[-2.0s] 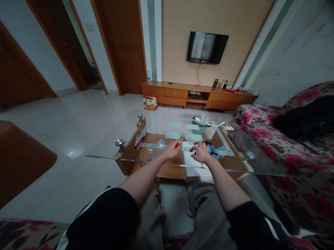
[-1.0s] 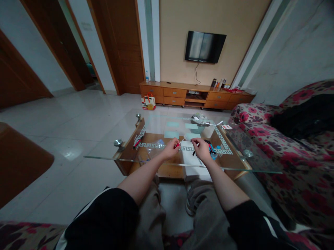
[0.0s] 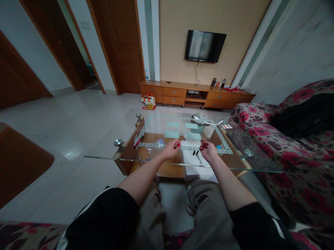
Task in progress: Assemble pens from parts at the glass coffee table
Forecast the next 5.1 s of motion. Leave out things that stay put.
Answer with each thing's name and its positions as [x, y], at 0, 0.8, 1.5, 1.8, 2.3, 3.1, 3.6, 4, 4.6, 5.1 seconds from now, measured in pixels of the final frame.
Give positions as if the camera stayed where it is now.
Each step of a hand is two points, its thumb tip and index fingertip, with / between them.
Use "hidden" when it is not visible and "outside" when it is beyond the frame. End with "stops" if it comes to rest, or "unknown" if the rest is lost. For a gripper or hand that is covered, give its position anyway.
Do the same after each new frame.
black pen grip sleeve: [197, 152] [194, 152] [195, 149] [190, 150] [184, 140] [184, 142] [184, 144] [187, 141] [185, 142] [183, 144]
right hand: [203, 141]/[204, 141] [200, 153]/[199, 150] [191, 149]/[195, 147] [189, 151]/[191, 150] [184, 143]/[183, 142] [183, 142]/[183, 143] [188, 143]/[188, 145] [191, 141]/[191, 141] [191, 141]/[190, 142] [188, 144]/[187, 144]

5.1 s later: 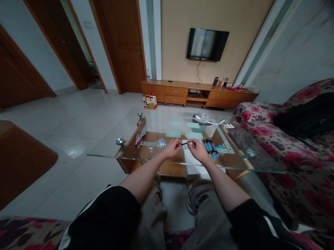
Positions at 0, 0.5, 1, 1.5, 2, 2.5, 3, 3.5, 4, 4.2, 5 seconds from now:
right hand: [189, 143]/[188, 143] [188, 144]/[187, 143] [187, 144]/[189, 149] [187, 146]/[188, 147] [188, 146]/[188, 145] [186, 145]/[187, 148] [185, 146]/[186, 147] [185, 145]/[187, 149] [184, 145]/[186, 149] [196, 138]/[194, 138] [195, 141]/[199, 140]

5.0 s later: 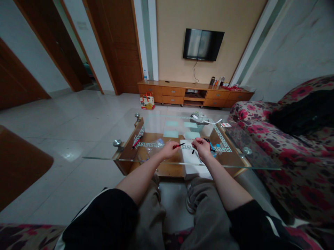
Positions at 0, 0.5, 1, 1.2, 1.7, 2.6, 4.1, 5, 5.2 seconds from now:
left hand: [181, 147]/[178, 151] [180, 148]/[179, 151] [180, 148]/[179, 151] [180, 148]/[178, 151] [181, 149]/[180, 150] [182, 148]/[182, 149] [179, 145]/[184, 140] [180, 147]/[182, 148] [180, 147]/[182, 147]
right hand: [192, 141]/[196, 139] [188, 144]/[188, 142] [198, 142]/[199, 141] [197, 143]/[198, 144] [193, 145]/[194, 146] [189, 141]/[190, 142] unknown

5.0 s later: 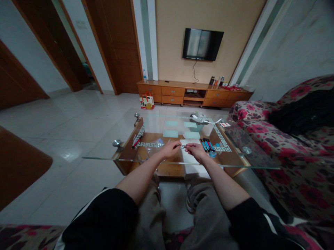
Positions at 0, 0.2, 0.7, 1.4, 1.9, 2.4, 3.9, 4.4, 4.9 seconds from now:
black pen cap: hidden hidden hidden [187, 151] [186, 151] [187, 152] hidden [186, 151] [185, 140]
right hand: [185, 147]/[187, 146] [186, 146]/[187, 146] [185, 145]/[186, 146] [184, 146]/[184, 146] [184, 148]/[183, 146] [183, 148]/[183, 148] [184, 146]/[184, 149] [185, 144]/[186, 152] [190, 139]/[189, 145]

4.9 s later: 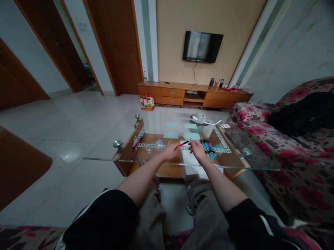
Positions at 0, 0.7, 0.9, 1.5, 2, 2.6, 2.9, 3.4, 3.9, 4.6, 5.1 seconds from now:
red pen barrel: [178, 146] [178, 146] [178, 146] [201, 139] [219, 145] [216, 146] stops
black pen cap: [186, 142] [183, 143] [184, 142] [196, 143] [214, 141] stops
red pen with black grip: [136, 143] [136, 143] [136, 143] [136, 143] [143, 133] [139, 137] [145, 138] [176, 142] [178, 147] stops
left hand: [182, 147]/[183, 150] [178, 149]/[179, 151] [179, 149]/[178, 151] [174, 147]/[175, 142] [146, 143]/[145, 138] [139, 143]/[139, 142] [145, 143]/[146, 139] [175, 144]/[176, 144] [178, 148]/[176, 148] stops
right hand: [191, 140]/[189, 146] [182, 142]/[183, 149] [182, 143]/[183, 149] [200, 137]/[199, 137] [218, 147]/[218, 146] [214, 145]/[213, 146] [218, 146]/[218, 145] [188, 140]/[186, 142] [185, 144]/[185, 151] [183, 145]/[182, 151] [182, 146]/[182, 148]

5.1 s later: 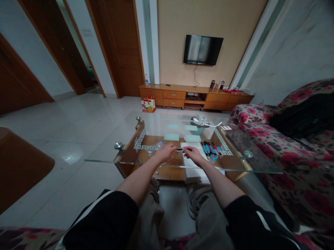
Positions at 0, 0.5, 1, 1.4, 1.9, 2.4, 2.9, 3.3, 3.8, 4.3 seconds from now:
right hand: [182, 149]/[183, 150] [183, 149]/[184, 153] [184, 148]/[184, 153] [186, 148]/[186, 150] [191, 152]/[189, 151] [190, 152]/[189, 151] [182, 148]/[181, 149] [180, 151]/[181, 152] stops

